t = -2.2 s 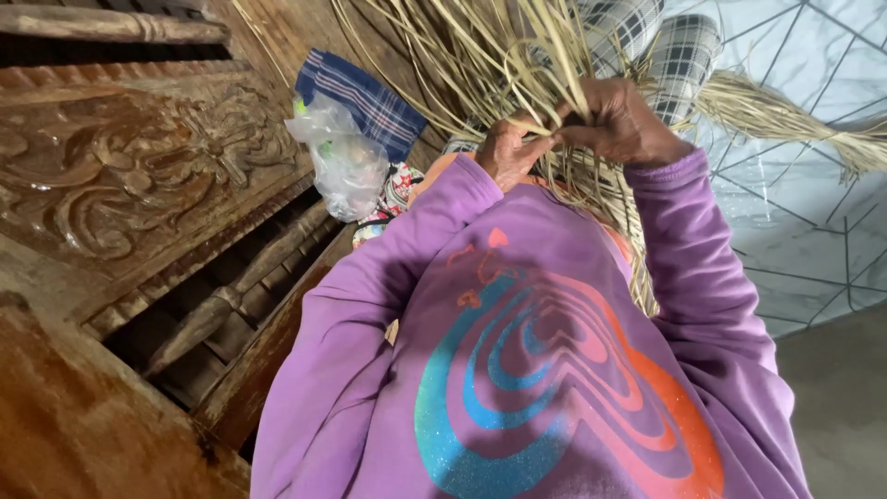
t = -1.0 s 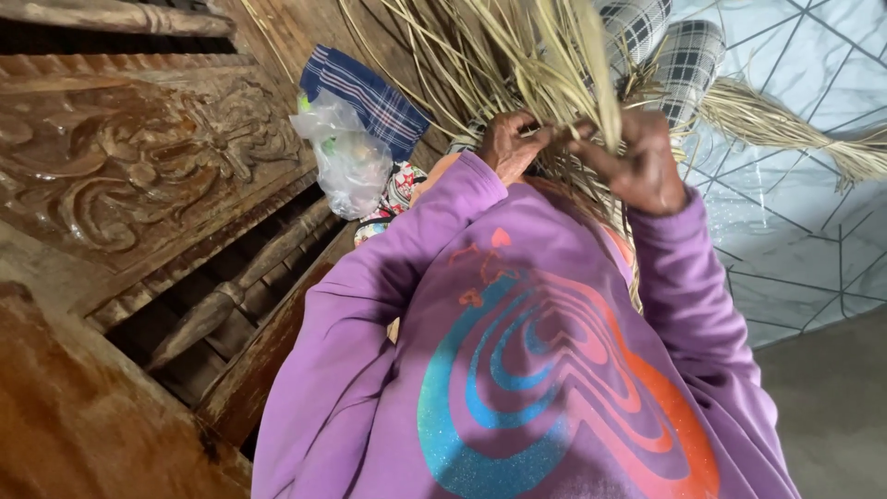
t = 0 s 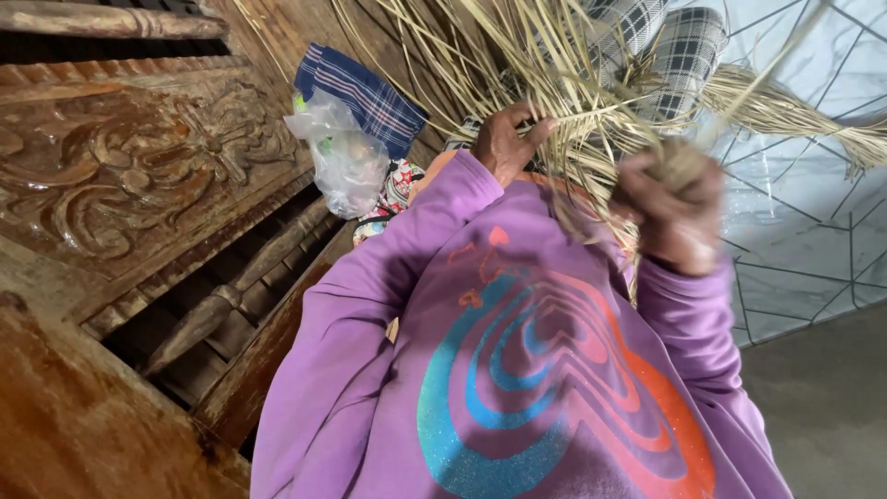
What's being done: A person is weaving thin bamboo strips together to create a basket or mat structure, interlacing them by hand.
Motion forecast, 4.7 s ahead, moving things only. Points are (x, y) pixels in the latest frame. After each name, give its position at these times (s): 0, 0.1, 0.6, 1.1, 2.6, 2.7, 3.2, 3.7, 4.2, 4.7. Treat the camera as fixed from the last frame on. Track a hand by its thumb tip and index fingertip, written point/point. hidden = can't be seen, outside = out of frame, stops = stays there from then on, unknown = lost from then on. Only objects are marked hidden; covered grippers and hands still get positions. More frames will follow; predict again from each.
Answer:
right hand: (628, 179)/(644, 202) (581, 160)/(574, 154) (552, 153)/(563, 153) (564, 144)/(564, 144) (575, 107)/(573, 116) (566, 114)/(565, 113) (553, 112)/(562, 120) (567, 161)/(558, 168) (571, 182)/(568, 180) (584, 159)/(578, 150)

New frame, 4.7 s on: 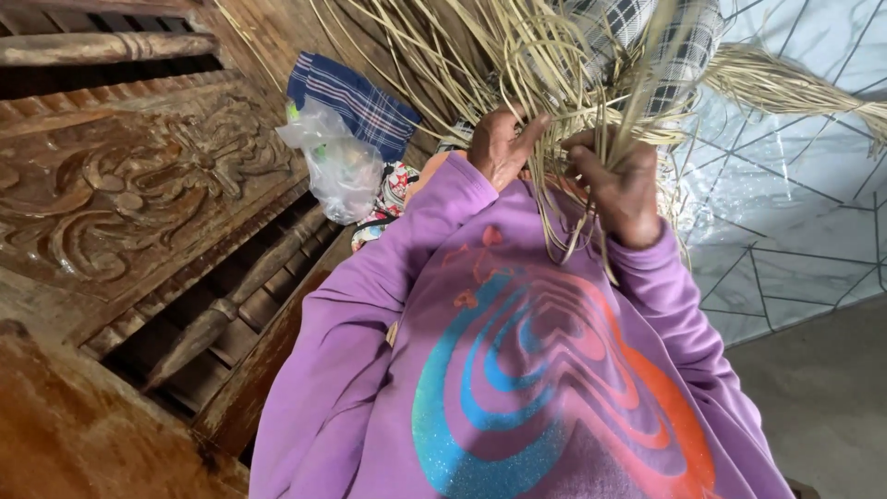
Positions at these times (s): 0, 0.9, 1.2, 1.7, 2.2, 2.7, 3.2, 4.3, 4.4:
left hand: (544, 122)/(529, 133) (543, 122)/(533, 129) (546, 128)/(534, 134) (540, 124)/(532, 127) (536, 121)/(543, 106) (541, 119)/(541, 110) (543, 122)/(545, 112) (555, 129)/(557, 107) (549, 123)/(547, 105)
right hand: (577, 152)/(570, 144) (564, 117)/(571, 116) (564, 114)/(578, 101) (586, 138)/(597, 139) (562, 147)/(565, 146) (553, 150)/(566, 147) (549, 146)/(560, 141) (569, 107)/(557, 102) (620, 135)/(667, 134)

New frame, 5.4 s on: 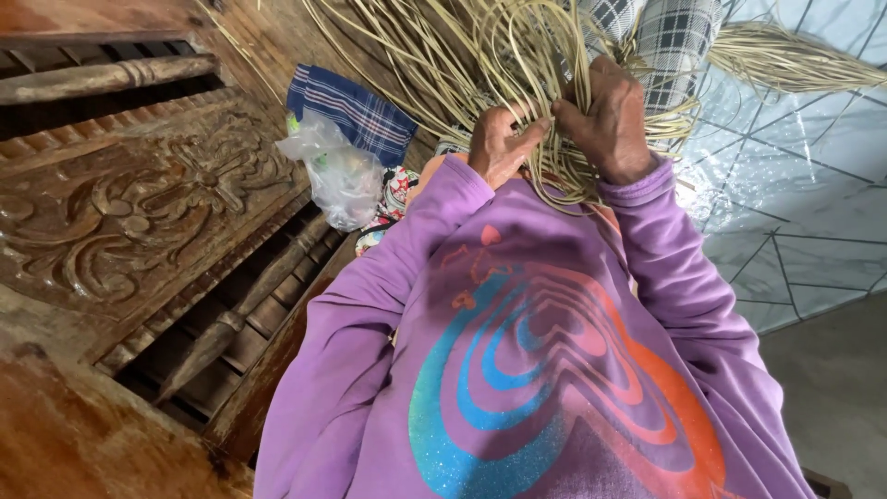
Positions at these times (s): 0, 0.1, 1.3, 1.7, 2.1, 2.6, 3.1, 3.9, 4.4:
partly woven bunch of bamboo strips: (546, 103) (547, 103) (537, 98) (561, 104) (568, 110) (564, 107) (562, 107) (554, 101) (561, 108)
left hand: (545, 128)/(545, 111) (546, 132)/(545, 122) (532, 128)/(517, 142) (538, 128)/(531, 130) (550, 118)/(541, 118) (535, 119)/(537, 118) (548, 118)/(542, 117) (549, 130)/(544, 113) (551, 126)/(529, 132)
right hand: (557, 102)/(573, 108) (563, 108)/(572, 107) (544, 137)/(537, 126) (564, 153)/(555, 147) (588, 196)/(591, 175) (571, 157)/(555, 153) (551, 149)/(552, 147) (565, 103)/(562, 104) (589, 111)/(600, 117)

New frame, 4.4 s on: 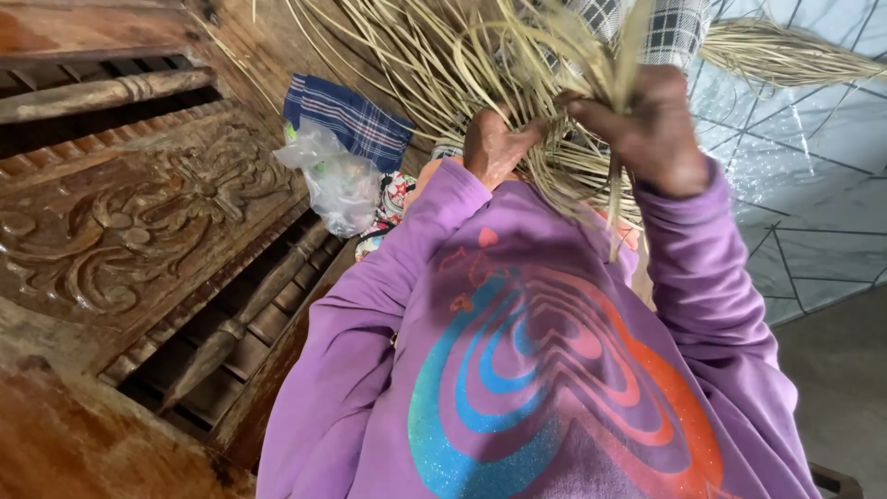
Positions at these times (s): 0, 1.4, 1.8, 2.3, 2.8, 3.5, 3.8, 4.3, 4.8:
partly woven bunch of bamboo strips: (549, 108) (547, 102) (535, 102) (559, 107) (570, 108) (565, 103) (570, 101) (565, 105) (557, 103)
left hand: (540, 126)/(519, 133) (542, 138)/(545, 113) (510, 121)/(541, 100) (504, 119)/(516, 102) (548, 126)/(543, 112) (544, 125)/(546, 113) (547, 125)/(544, 117) (550, 132)/(541, 126) (525, 106)/(533, 99)
right hand: (575, 111)/(585, 116) (554, 126)/(559, 113) (537, 120)/(537, 110) (572, 161)/(575, 151) (561, 166)/(570, 145) (553, 156)/(566, 146) (570, 147)/(570, 144) (565, 135)/(568, 143) (584, 117)/(587, 106)

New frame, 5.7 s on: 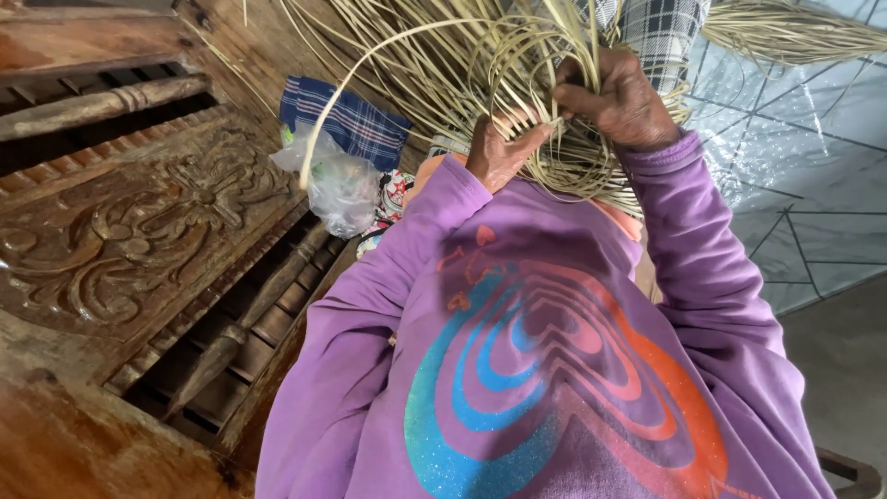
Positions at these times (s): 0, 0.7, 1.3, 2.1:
left hand: (487, 116)/(540, 124) (516, 116)/(531, 103) (540, 99)/(547, 113) (540, 122)/(533, 113)
right hand: (553, 97)/(561, 100) (544, 113)/(558, 116) (559, 163)/(556, 147) (549, 146)/(557, 153)

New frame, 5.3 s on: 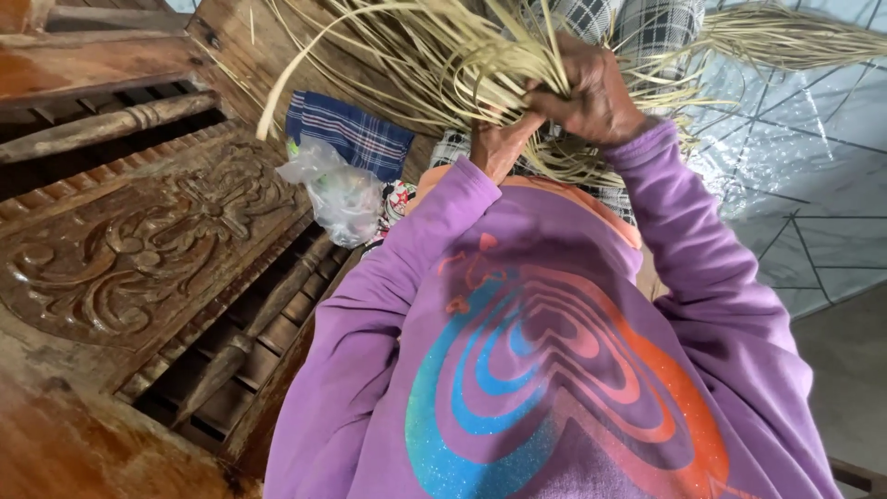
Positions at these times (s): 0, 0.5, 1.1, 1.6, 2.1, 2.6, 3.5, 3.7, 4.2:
partly woven bunch of bamboo strips: (524, 83) (551, 90) (558, 90) (553, 86) (528, 83) (540, 84) (532, 86) (528, 88) (551, 96)
left hand: (494, 98)/(518, 84) (536, 117)/(537, 87) (540, 101)/(534, 73) (531, 103)/(528, 77) (501, 93)/(536, 79) (520, 111)/(522, 97) (551, 130)/(537, 94) (506, 124)/(530, 104) (533, 125)/(529, 98)
right hand: (529, 101)/(528, 94) (559, 139)/(552, 117) (605, 157)/(630, 156) (545, 135)/(552, 135) (544, 104)/(545, 95) (561, 100)/(560, 90) (542, 104)/(549, 100) (535, 105)/(543, 100) (568, 151)/(567, 128)

